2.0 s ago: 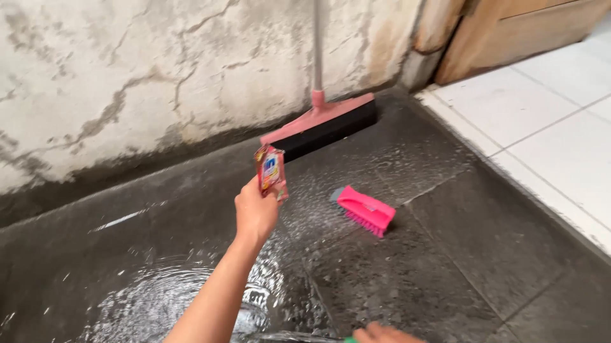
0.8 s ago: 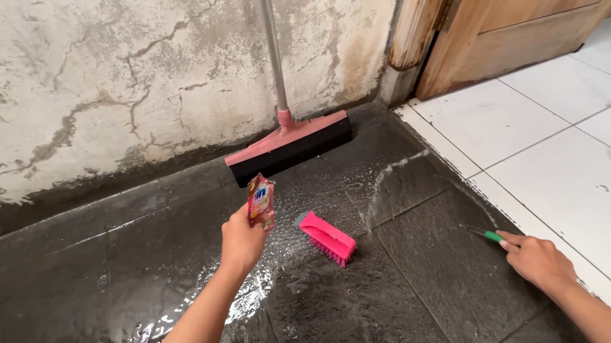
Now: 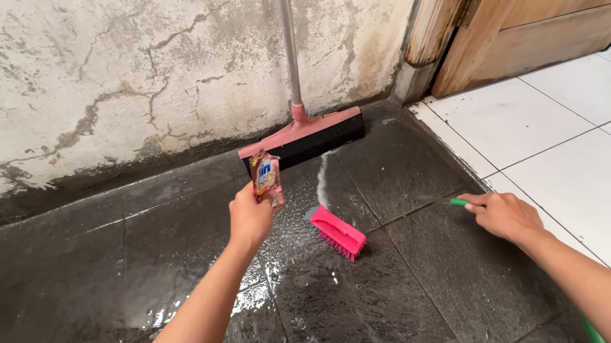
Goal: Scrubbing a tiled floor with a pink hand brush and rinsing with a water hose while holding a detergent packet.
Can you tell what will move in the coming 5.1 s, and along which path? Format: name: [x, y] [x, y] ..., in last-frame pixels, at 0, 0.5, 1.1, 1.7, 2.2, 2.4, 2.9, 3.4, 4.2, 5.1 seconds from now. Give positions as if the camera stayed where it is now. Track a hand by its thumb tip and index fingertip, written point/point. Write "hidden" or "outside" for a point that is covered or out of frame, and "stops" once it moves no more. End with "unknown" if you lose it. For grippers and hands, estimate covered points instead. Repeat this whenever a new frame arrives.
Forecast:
red detergent packet: [266, 177] [245, 178] [222, 185] [215, 180] [235, 176] [235, 170] [233, 168] [202, 189] [212, 199] [40, 309]
green water hose: [460, 203] [447, 203] [412, 210] [385, 189] [462, 186] [470, 172] [432, 145] [392, 166] [411, 262] [206, 291]
left hand: [269, 193]/[274, 184] [248, 195]/[254, 187] [223, 203]/[233, 193] [221, 195]/[227, 188] [240, 191]/[245, 183] [240, 185]/[246, 179] [237, 184]/[243, 175] [201, 210]/[210, 198] [207, 222]/[213, 224] [45, 333]/[52, 323]
right hand: [475, 205]/[461, 197] [459, 205]/[445, 200] [424, 208]/[410, 207] [396, 187]/[385, 183] [476, 188]/[467, 182] [486, 178]/[473, 171] [448, 151]/[438, 141] [400, 163]/[393, 161] [421, 255]/[409, 256] [206, 291]/[209, 284]

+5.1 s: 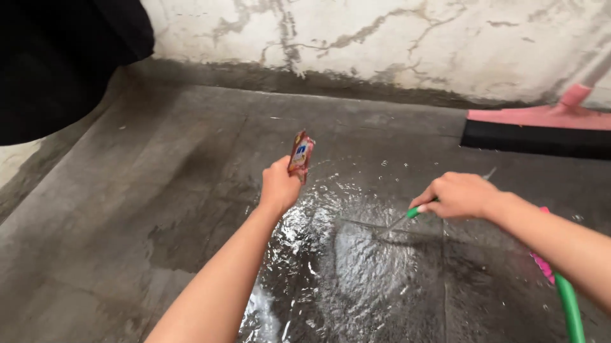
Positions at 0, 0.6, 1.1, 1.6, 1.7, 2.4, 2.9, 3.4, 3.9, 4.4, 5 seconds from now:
red detergent packet: [302, 155] [272, 163] [280, 130] [301, 146] [311, 142] [391, 124] [387, 117] [376, 118] [331, 120] [292, 99] [280, 98]
pink hand brush: [542, 262] [542, 262] [542, 262] [542, 262] [542, 262] [544, 253] [518, 227] [446, 145] [424, 144] [350, 139] [381, 151]
green water hose: [413, 212] [498, 311] [354, 293] hidden hidden hidden hidden hidden hidden hidden hidden
left hand: [299, 172]/[302, 168] [273, 179]/[274, 173] [281, 150]/[287, 145] [303, 170]/[300, 152] [310, 169]/[308, 150] [374, 139]/[379, 148] [392, 117]/[372, 136] [374, 122]/[358, 130] [338, 120]/[318, 129] [299, 101]/[299, 113] [284, 103]/[284, 109]
right hand: [418, 212]/[414, 209] [387, 236]/[375, 229] [305, 282]/[301, 274] unknown

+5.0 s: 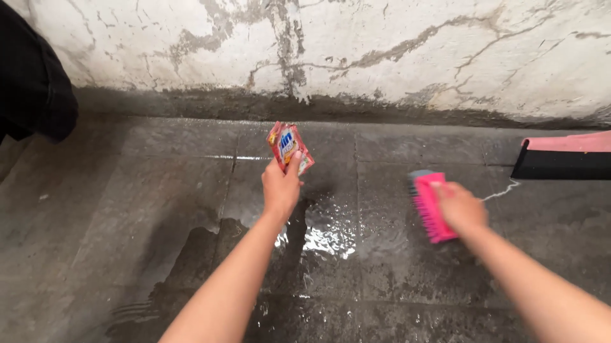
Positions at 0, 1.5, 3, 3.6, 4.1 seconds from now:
red detergent packet: [288, 146] [285, 149] [296, 140] [281, 137] [271, 147]
pink hand brush: [434, 206] [463, 212] [485, 162] [469, 157] [324, 153]
left hand: [298, 155]/[293, 158] [290, 157]/[286, 151] [303, 144]/[301, 145] [290, 144]/[288, 146] [280, 151]/[280, 157]
right hand: [429, 184]/[435, 189] [459, 191]/[469, 203] [488, 144]/[494, 158] [465, 138]/[470, 153] [318, 143]/[325, 160]

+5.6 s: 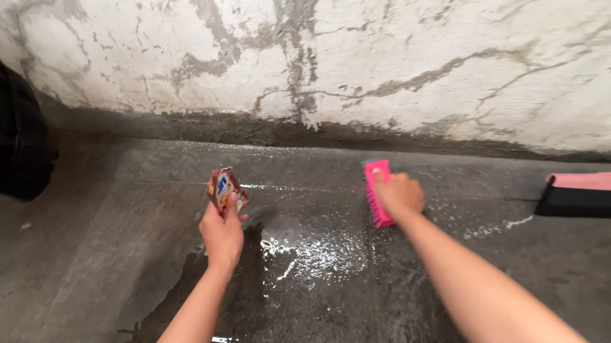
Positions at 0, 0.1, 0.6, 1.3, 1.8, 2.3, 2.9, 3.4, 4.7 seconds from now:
red detergent packet: [226, 190] [236, 184] [270, 178] [306, 183] [298, 204] [282, 216] [281, 219] [279, 225] [282, 225]
pink hand brush: [380, 193] [361, 203] [446, 225] [375, 263] [424, 275] [487, 288] [355, 284] [429, 298] [446, 319]
left hand: [233, 196]/[230, 195] [243, 191]/[240, 191] [277, 186]/[275, 184] [312, 191]/[308, 185] [302, 212]/[297, 203] [287, 224]/[284, 216] [287, 227]/[284, 222] [285, 232]/[281, 226] [289, 233]/[285, 230]
right hand: [374, 173]/[384, 187] [355, 182]/[362, 199] [446, 204]/[454, 220] [372, 248]/[380, 266] [422, 251]/[428, 268] [482, 264]/[488, 282] [349, 284]/[362, 304] [424, 279]/[428, 296] [442, 301]/[447, 323]

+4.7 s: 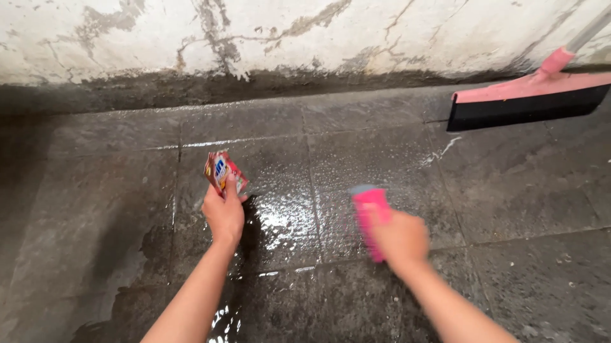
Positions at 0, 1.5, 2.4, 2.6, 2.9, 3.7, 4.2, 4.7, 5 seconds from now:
red detergent packet: [224, 172] [232, 169] [233, 172] [219, 179] [214, 180] [210, 180] [249, 170] [242, 168] [239, 168]
pink hand brush: [373, 222] [288, 208] [318, 221] [403, 222] [408, 216] [438, 194] [350, 227] [412, 205] [311, 197]
left hand: [231, 177]/[230, 177] [239, 173]/[236, 172] [239, 179]/[235, 176] [226, 184]/[223, 183] [223, 185]/[221, 184] [215, 184]/[220, 185] [252, 172]/[253, 170] [250, 173]/[244, 170] [245, 172]/[240, 170]
right hand: [368, 208]/[377, 226] [284, 206]/[301, 221] [311, 218]/[327, 238] [399, 208]/[405, 227] [406, 197]/[414, 213] [439, 170]/[449, 190] [347, 209]/[358, 239] [414, 198]/[417, 202] [306, 189]/[321, 206]

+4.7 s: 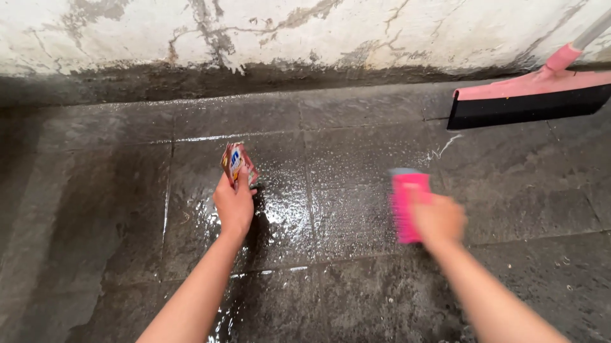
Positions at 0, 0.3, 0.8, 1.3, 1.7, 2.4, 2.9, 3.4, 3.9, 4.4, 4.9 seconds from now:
red detergent packet: [238, 164] [235, 164] [205, 163] [203, 167] [202, 170] [208, 168] [200, 167] [211, 163] [199, 163] [183, 167] [158, 175]
pink hand brush: [411, 206] [307, 196] [403, 170] [356, 158] [384, 144] [401, 143] [301, 142] [402, 118] [291, 129] [405, 131] [218, 161]
left hand: [245, 170]/[240, 166] [240, 169]/[236, 166] [215, 170]/[214, 171] [212, 173]/[211, 176] [210, 173]/[210, 177] [217, 172]/[218, 176] [207, 169]/[214, 177] [218, 164]/[226, 171] [206, 164]/[214, 173] [190, 170]/[199, 177] [169, 178]/[176, 188]
right hand: [413, 199]/[416, 203] [302, 187]/[318, 205] [403, 153]/[409, 169] [358, 150]/[363, 159] [387, 123]/[395, 139] [402, 124]/[410, 138] [303, 127]/[299, 139] [405, 102]/[410, 118] [288, 106]/[297, 129] [405, 106]/[414, 128] [213, 151]/[231, 167]

